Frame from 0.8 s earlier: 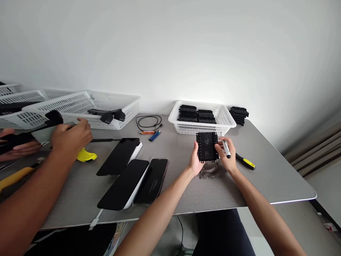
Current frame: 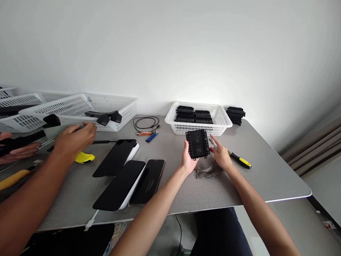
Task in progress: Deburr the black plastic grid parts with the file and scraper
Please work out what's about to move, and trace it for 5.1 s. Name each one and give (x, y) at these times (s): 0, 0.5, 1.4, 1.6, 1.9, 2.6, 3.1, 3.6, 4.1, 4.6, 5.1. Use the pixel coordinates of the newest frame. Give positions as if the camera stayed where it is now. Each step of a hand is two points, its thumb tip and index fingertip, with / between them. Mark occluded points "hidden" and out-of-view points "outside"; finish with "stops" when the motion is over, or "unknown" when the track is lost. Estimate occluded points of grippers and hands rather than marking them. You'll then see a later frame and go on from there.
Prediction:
black plastic grid part: (198, 144) (197, 144) (209, 137) (207, 139) (206, 139) (202, 140) (202, 143) (201, 125) (202, 108) (199, 112) (202, 108)
white marker pen: (215, 148) (214, 150) (211, 153) stops
left hand: (185, 139)/(199, 139) (186, 139)/(199, 138) (198, 142)/(198, 143) (196, 141)/(195, 142) (196, 142)/(195, 141) (191, 140)/(190, 138) (192, 141)/(189, 139) (189, 123)/(188, 123) (197, 104)/(196, 106) (193, 111)/(192, 112) (204, 126)/(207, 125)
right hand: (214, 149)/(210, 137) (210, 152)/(205, 151) (218, 139)/(219, 143) (215, 142)/(218, 143) (215, 142)/(218, 143) (216, 141)/(215, 145) (214, 142)/(214, 145) (214, 124)/(213, 130) (207, 109)/(209, 112) (204, 112)/(206, 115) (210, 123)/(207, 119)

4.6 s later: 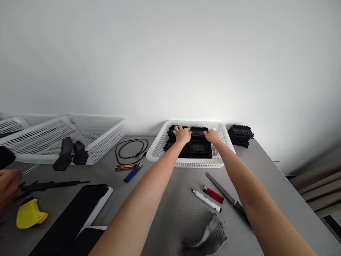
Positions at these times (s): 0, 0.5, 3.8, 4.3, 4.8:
black plastic grid part: (241, 130) (241, 130) (245, 142) (252, 155) (252, 155)
stack of black plastic grid parts: (240, 137) (240, 137) (250, 151) (272, 181) (272, 181)
left hand: (190, 133)/(190, 133) (198, 177)/(203, 173) outside outside unknown
right hand: (204, 133)/(206, 136) (208, 165)/(204, 156) (245, 168)/(241, 160) (256, 189)/(246, 178) (258, 165)/(252, 158)

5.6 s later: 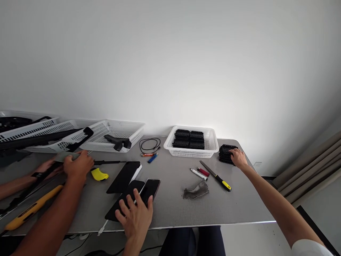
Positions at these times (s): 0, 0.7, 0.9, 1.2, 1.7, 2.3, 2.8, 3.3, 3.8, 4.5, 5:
black plastic grid part: (229, 149) (231, 143) (221, 145) (219, 145) (210, 142) (201, 141) (194, 138) (196, 142) (193, 139) (197, 138) (200, 141)
red lighter: (203, 171) (203, 171) (203, 171) (203, 171) (203, 171) (203, 171) (201, 170) (200, 169) (202, 157) (186, 156) (186, 156)
left hand: (149, 198)/(134, 192) (179, 193)/(172, 183) (192, 177)/(189, 167) (207, 154)/(206, 145) (200, 148)/(199, 140) (193, 144)/(193, 142) (186, 142)/(187, 139) (187, 144)/(189, 140) (185, 143)/(186, 139) (187, 145)/(190, 140) (186, 146)/(191, 147)
right hand: (232, 155)/(229, 151) (233, 152)/(227, 148) (224, 156)/(217, 151) (221, 156)/(213, 150) (214, 153)/(205, 147) (213, 153)/(216, 142) (198, 170)/(198, 170) (202, 170)/(201, 170) (202, 158)/(203, 161) (190, 144)/(190, 153) (189, 148)/(189, 155)

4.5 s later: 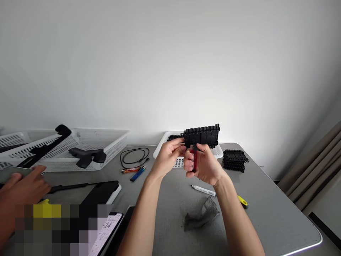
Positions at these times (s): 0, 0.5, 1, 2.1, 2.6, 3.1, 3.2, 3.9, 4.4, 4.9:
black plastic grid part: (201, 137) (205, 141) (206, 142) (199, 141) (199, 141) (203, 140) (201, 138) (200, 136) (197, 146) (195, 144)
red lighter: (194, 159) (194, 161) (196, 158) (209, 150) (210, 150) (195, 155) (197, 155) (221, 141) (216, 142) (209, 147)
left hand: (189, 147)/(192, 141) (188, 150)/(194, 150) (188, 150)/(191, 155) (187, 147)/(190, 143) (187, 147)/(189, 143) (188, 148)/(191, 150) (188, 146)/(191, 146) (183, 138)/(190, 139) (190, 143)/(189, 138) (188, 144)/(189, 139)
right hand: (195, 143)/(194, 158) (193, 150)/(193, 160) (197, 150)/(196, 159) (212, 143)/(212, 151) (212, 142)/(212, 150) (197, 144)/(196, 155) (198, 141)/(196, 154) (210, 135)/(216, 145) (205, 138)/(208, 145) (209, 139)/(206, 149)

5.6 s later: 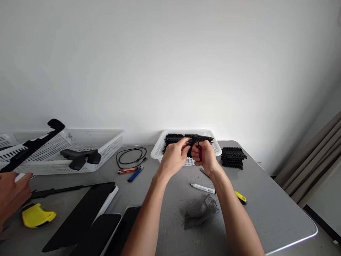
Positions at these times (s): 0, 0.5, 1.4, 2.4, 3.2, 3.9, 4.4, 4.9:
black plastic grid part: (198, 141) (196, 141) (185, 132) (193, 139) (201, 141) (194, 141) (201, 141) (188, 132)
red lighter: (200, 151) (205, 148) (209, 142) (207, 146) (194, 153) (210, 148) (193, 155) (216, 141)
left hand: (189, 147)/(193, 140) (188, 144)/(190, 137) (181, 138)/(178, 134) (185, 142)/(182, 140) (188, 144)/(187, 142) (182, 142)/(181, 141) (187, 144)/(188, 142) (182, 141)/(175, 135)
right hand: (198, 144)/(198, 151) (205, 141)/(204, 148) (201, 138)/(205, 142) (203, 142)/(202, 151) (194, 149)/(194, 154) (210, 141)/(210, 147) (192, 148)/(193, 155) (203, 136)/(209, 141)

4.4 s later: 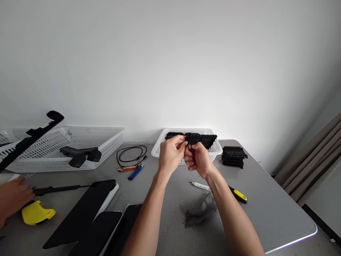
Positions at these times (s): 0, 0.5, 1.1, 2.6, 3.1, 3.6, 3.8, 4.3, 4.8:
black plastic grid part: (201, 140) (188, 131) (193, 142) (194, 140) (189, 136) (186, 134) (187, 134) (193, 128) (191, 127)
red lighter: (193, 154) (216, 140) (213, 140) (202, 148) (200, 148) (209, 146) (212, 144) (219, 141) (202, 143)
left hand: (187, 142)/(188, 141) (182, 140)/(174, 134) (188, 140)/(187, 141) (186, 142)/(188, 136) (183, 138)/(183, 134) (180, 134)/(175, 131) (177, 132)/(174, 130) (185, 137)/(182, 132) (185, 136)/(179, 132)
right hand: (192, 147)/(192, 153) (203, 135)/(209, 139) (201, 138)/(202, 138) (201, 142)/(201, 148) (198, 138)/(199, 147) (204, 134)/(207, 141) (204, 137)/(211, 143) (206, 138)/(215, 144) (198, 139)/(199, 148)

